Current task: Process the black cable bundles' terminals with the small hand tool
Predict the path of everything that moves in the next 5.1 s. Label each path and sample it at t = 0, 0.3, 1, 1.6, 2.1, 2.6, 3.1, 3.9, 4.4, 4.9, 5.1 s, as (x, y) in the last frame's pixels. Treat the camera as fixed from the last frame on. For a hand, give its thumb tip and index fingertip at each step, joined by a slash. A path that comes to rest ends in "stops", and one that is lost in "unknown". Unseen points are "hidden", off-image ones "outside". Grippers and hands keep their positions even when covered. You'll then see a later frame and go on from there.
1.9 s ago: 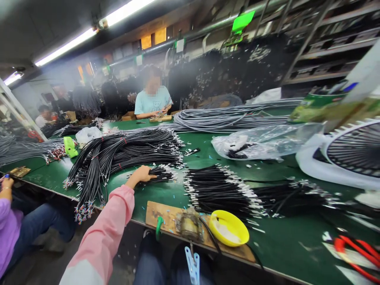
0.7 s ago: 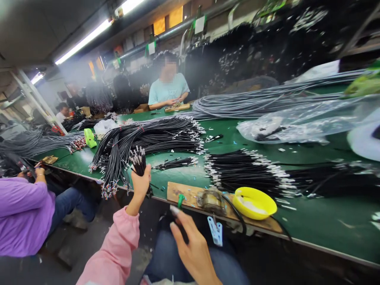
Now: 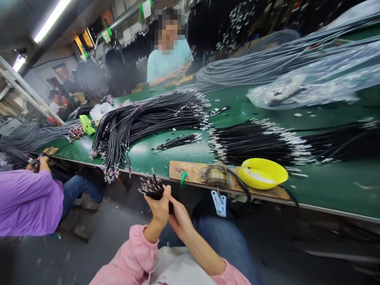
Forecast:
bundle of short black cables with white tips: (156, 192) (157, 192) (155, 196) (153, 196) (154, 197) (140, 198) (138, 210) (124, 204) (96, 195) (126, 197) (131, 200)
left hand: (168, 187)/(158, 184) (169, 190)/(158, 184) (165, 190)/(154, 186) (148, 180)/(148, 191) (162, 188)/(157, 195) (146, 189)/(141, 198) (134, 196)/(136, 209) (110, 188)/(115, 200) (110, 184)/(118, 194) (115, 187)/(116, 195) (120, 189)/(121, 195)
right hand: (164, 194)/(162, 192) (166, 193)/(164, 194) (171, 195)/(166, 193) (170, 191)/(173, 204) (162, 197)/(165, 208) (153, 204)/(158, 215) (160, 198)/(166, 214) (149, 201)/(157, 215) (177, 216)/(185, 235) (156, 211)/(160, 220) (152, 198)/(156, 212)

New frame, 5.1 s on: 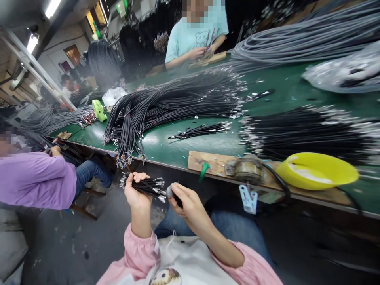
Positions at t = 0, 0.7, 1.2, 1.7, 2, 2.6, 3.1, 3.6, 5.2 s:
bundle of short black cables with white tips: (144, 185) (151, 186) (154, 187) (155, 188) (158, 190) (162, 191) (167, 193) (160, 181) hidden
left hand: (133, 174)/(134, 180) (140, 173)/(141, 181) (140, 173)/(142, 181) (143, 174)/(143, 179) (147, 173)/(147, 178) (152, 177)/(150, 179) (156, 175)/(154, 178) (150, 164)/(150, 164) (213, 130)/(201, 125)
right hand: (170, 185)/(172, 200) (192, 195)/(189, 207) (177, 197)/(186, 214) (178, 198)/(190, 216) (201, 204)/(206, 221) (190, 194)/(197, 211) (188, 201)/(201, 218) (275, 221)/(286, 248) unknown

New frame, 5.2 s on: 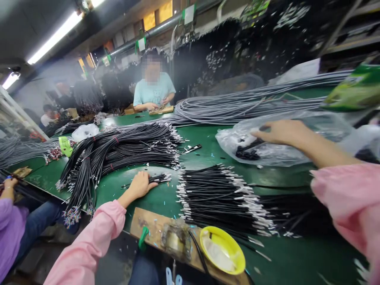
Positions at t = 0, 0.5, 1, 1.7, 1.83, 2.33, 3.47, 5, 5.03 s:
smaller bundle of short black cables with white tips: (148, 180) (122, 167) (105, 203) (86, 271) (68, 281) outside (57, 270) (52, 258) (56, 259)
left hand: (157, 186)/(150, 178) (130, 166)/(130, 168) (114, 182)/(118, 184) (98, 217)/(95, 241) (98, 238)/(94, 255) (102, 254)/(106, 267) (72, 224)/(68, 232) (61, 231)/(54, 241) (62, 229)/(56, 238)

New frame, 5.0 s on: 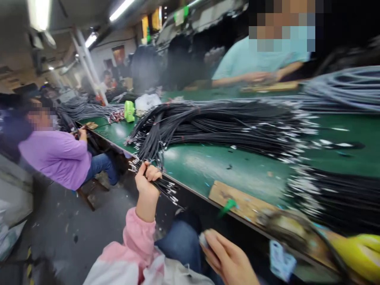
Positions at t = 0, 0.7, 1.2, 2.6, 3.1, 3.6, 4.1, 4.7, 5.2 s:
smaller bundle of short black cables with white tips: (154, 179) (182, 202) (186, 212) (175, 191) (171, 185) (181, 195) (184, 201) (174, 188) (153, 168)
left hand: (146, 164)/(147, 167) (171, 173)/(171, 177) (177, 178)/(178, 181) (166, 169)/(170, 172) (159, 165)/(161, 166) (173, 179)/(172, 173) (178, 187)/(174, 184) (165, 175)/(158, 175) (153, 162)/(148, 163)
right hand: (203, 230)/(205, 246) (201, 218)/(198, 228) (209, 230)/(202, 239) (214, 215)/(207, 225) (222, 235)/(220, 248) (205, 224)/(197, 226) (197, 218)/(194, 223) (219, 230)/(209, 251) (251, 253)/(248, 276)

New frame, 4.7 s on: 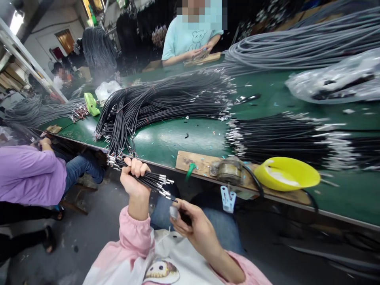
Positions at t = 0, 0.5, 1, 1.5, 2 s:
smaller bundle of short black cables with white tips: (142, 176) (120, 163) (208, 150) (227, 162) (227, 173)
left hand: (131, 167)/(126, 169) (119, 157)/(114, 159) (200, 130)/(202, 125) (208, 143)/(203, 140) (208, 141)/(195, 145)
right hand: (183, 200)/(181, 220) (207, 209)/(210, 226) (256, 229)/(243, 241) (275, 194)/(240, 209) (278, 212)/(246, 214)

